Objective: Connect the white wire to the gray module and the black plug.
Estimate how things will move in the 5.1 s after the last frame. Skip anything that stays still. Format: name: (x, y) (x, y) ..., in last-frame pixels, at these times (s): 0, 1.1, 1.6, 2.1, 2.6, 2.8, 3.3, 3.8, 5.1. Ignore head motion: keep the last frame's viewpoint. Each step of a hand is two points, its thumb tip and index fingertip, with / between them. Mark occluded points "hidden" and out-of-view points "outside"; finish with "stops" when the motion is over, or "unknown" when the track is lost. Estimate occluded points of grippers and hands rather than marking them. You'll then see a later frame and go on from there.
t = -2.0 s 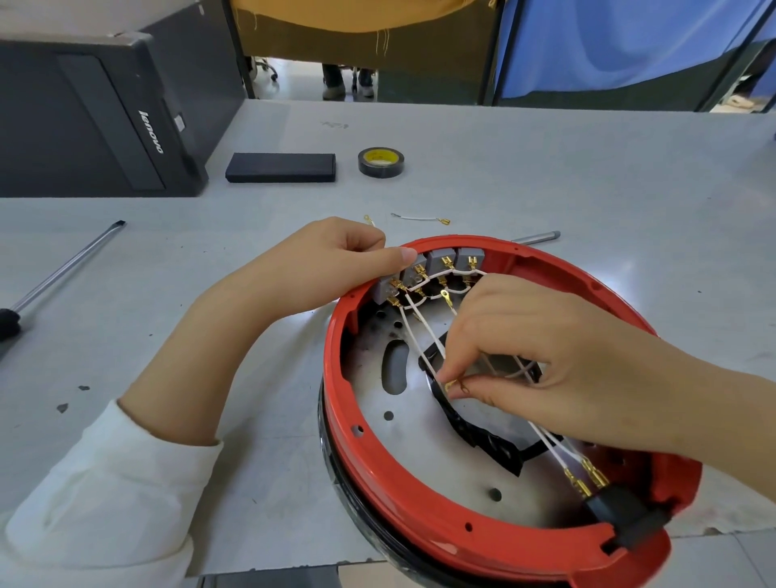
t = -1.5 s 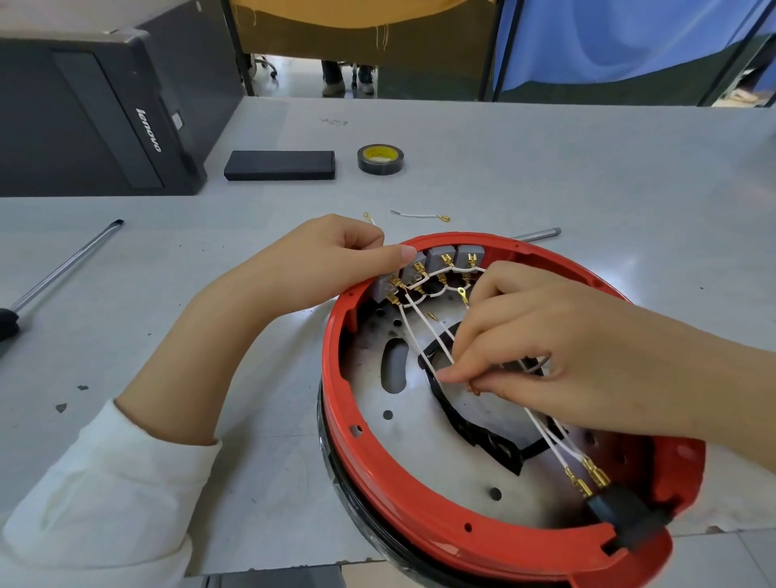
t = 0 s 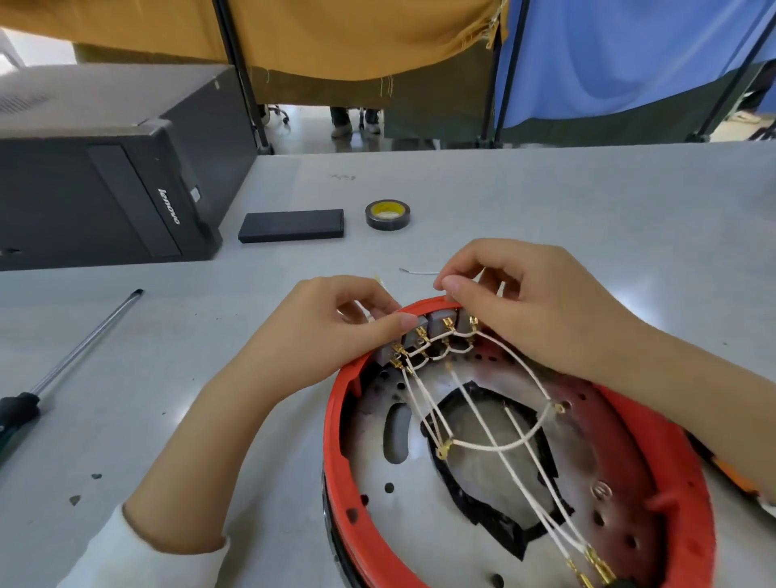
short white wire with gold terminals: (420, 273) (400, 275) (409, 278) (472, 281) (488, 304) (481, 296) (524, 281) (574, 376) (563, 443)
white jumper wire with three gold terminals: (380, 287) (380, 287) (396, 286) (457, 285) (476, 313) (458, 296) (407, 303) (424, 316) (486, 314)
left hand: (421, 315)/(409, 319) (419, 313)/(408, 314) (420, 315)/(407, 314) (417, 311)/(402, 319) (438, 329)/(443, 308) (454, 308)/(448, 318) (404, 270)/(436, 305) (420, 279)/(442, 317) (463, 302)/(478, 306)
right hand: (440, 284)/(434, 294) (391, 289)/(376, 280) (404, 302)/(412, 297) (445, 313)/(472, 309) (456, 335)/(469, 340) (442, 324)/(453, 332) (505, 287)/(489, 323) (536, 375)/(525, 319) (496, 269)/(482, 276)

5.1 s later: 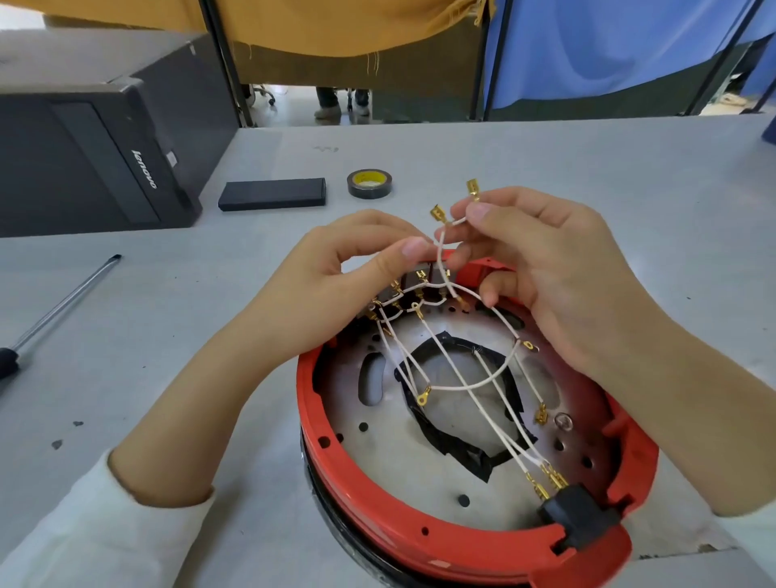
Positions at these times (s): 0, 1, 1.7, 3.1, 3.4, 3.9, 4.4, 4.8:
white jumper wire with three gold terminals: (441, 240) (474, 311) (506, 298) (463, 347) (455, 350) (428, 329) (420, 324) (420, 325)
left hand: (429, 244)/(445, 251) (401, 307)/(432, 300) (464, 305)/(471, 287) (403, 267)/(452, 238) (403, 261)/(450, 249) (404, 263)/(447, 255) stops
right hand: (462, 213)/(448, 219) (475, 294)/(465, 309) (484, 269)/(471, 272) (438, 319)/(448, 329) (441, 322)/(449, 337) (439, 309)/(436, 320) (435, 306)/(423, 323) (434, 310)/(423, 323)

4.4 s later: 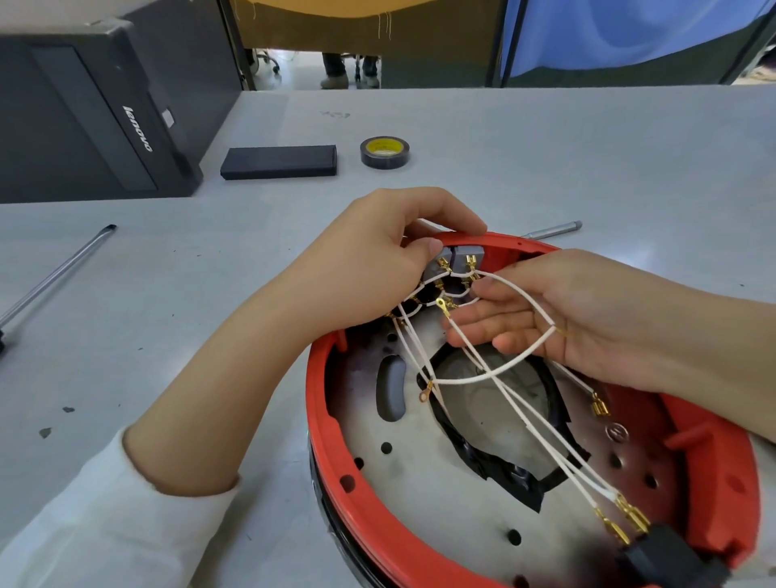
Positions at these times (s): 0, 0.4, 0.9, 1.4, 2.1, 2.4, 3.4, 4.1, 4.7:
white jumper wire with three gold terminals: (449, 308) (448, 310) (448, 322) (447, 322) (445, 322) (445, 320) (432, 324) (438, 311) (440, 308)
right hand: (467, 288)/(452, 307) (465, 293)/(453, 307) (468, 291)/(448, 298) (468, 292)/(451, 301) (469, 290)/(451, 297) (469, 292)/(450, 300) (459, 292)/(448, 295) (456, 290)/(437, 275) (450, 287)/(457, 302)

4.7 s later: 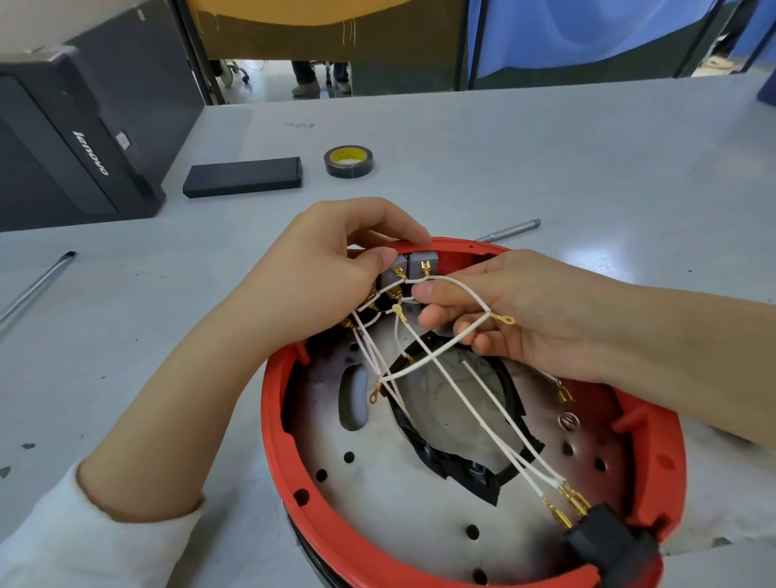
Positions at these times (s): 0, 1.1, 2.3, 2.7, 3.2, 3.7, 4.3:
right hand: (406, 295)/(413, 308) (392, 301)/(394, 306) (396, 287)/(388, 297) (403, 285)/(387, 298) (386, 290)/(389, 296) (390, 290)/(376, 300) (392, 292)/(381, 300)

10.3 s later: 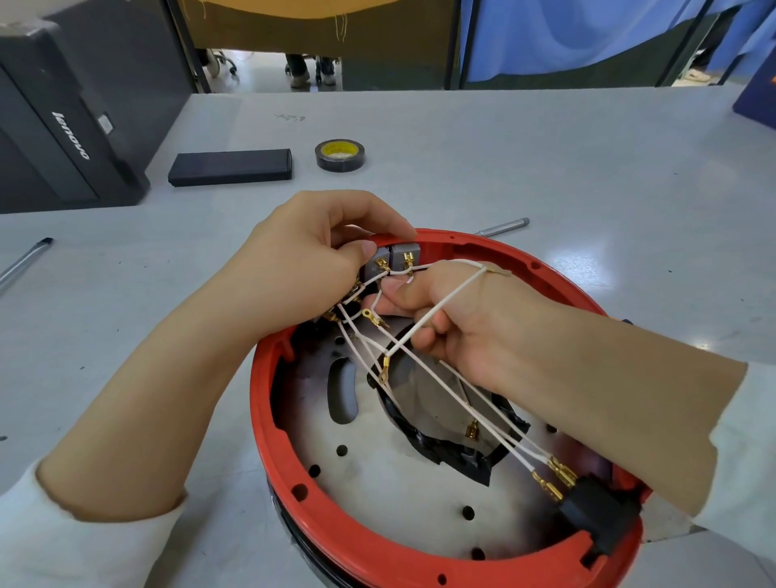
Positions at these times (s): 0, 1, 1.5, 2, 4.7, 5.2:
left hand: (370, 245)/(420, 236) (367, 244)/(404, 225) (366, 247)/(387, 211) (366, 245)/(388, 206) (376, 247)/(396, 224) (375, 244)/(396, 224)
right hand: (384, 294)/(375, 293) (380, 290)/(373, 294) (369, 284)/(379, 305) (376, 284)/(375, 296) unknown

